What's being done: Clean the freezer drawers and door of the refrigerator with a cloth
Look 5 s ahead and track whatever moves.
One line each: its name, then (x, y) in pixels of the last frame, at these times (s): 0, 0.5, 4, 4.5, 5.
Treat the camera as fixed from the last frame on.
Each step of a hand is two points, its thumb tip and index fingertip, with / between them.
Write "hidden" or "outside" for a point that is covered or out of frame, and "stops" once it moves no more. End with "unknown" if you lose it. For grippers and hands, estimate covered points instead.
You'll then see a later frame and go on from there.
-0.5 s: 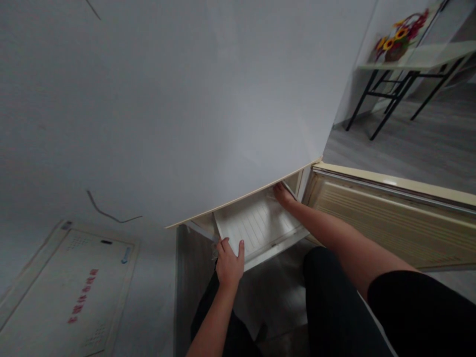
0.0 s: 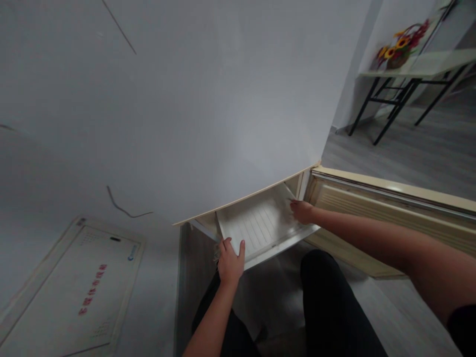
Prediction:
white cleaning cloth: (290, 208) (265, 214) hidden (270, 232) (222, 225)
left hand: (241, 241)/(231, 239) (239, 243)/(231, 240) (234, 249)/(230, 240) (234, 249)/(229, 239) (214, 261)/(214, 260)
right hand: (297, 219)/(294, 221) (268, 216)/(268, 216) unknown

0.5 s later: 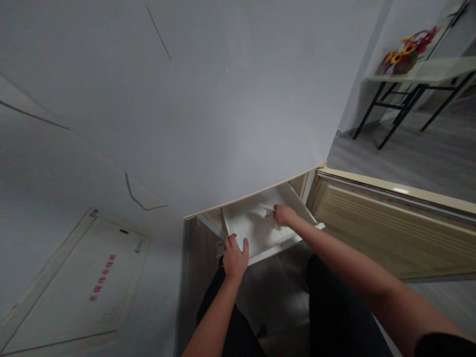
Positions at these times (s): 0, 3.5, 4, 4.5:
white cleaning cloth: (270, 213) hidden (274, 231) (227, 222)
left hand: (244, 239)/(236, 236) (239, 245)/(235, 236) (239, 245)/(235, 236) (218, 257)/(219, 255)

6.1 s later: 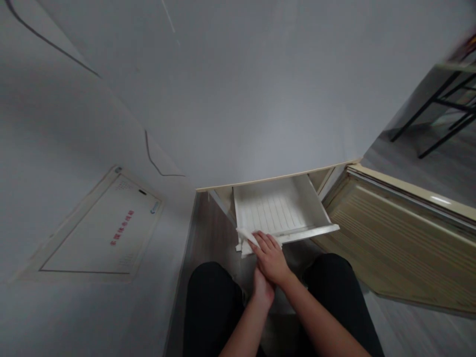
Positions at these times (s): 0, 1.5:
white cleaning cloth: (247, 241) (293, 220)
right hand: (259, 255)/(248, 241) (299, 219)/(291, 211)

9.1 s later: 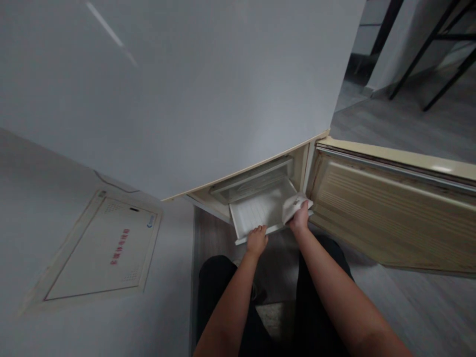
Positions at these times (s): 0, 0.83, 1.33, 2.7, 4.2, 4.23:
white cleaning cloth: (293, 206) (282, 201) (265, 204) (247, 212) (271, 209) (271, 209)
left hand: (273, 235)/(268, 230) (265, 247)/(260, 239) (266, 216)/(267, 215) (248, 238)/(241, 229) stops
right hand: (306, 201)/(296, 199) (295, 197)/(283, 193) (273, 201)/(261, 206) (240, 225)/(238, 214) (265, 223)/(274, 204) (263, 224)/(273, 205)

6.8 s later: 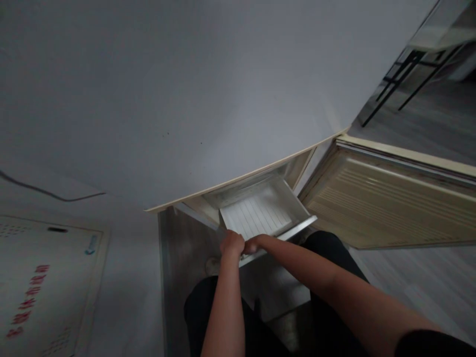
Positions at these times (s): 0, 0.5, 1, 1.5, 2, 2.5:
white cleaning cloth: hidden hidden (274, 216) (280, 192) (286, 199) (275, 226)
left hand: (238, 236)/(227, 231) (243, 239)/(223, 229) (245, 237)/(225, 229) (242, 236)/(227, 232) (237, 239)/(232, 241) (235, 242)/(234, 237)

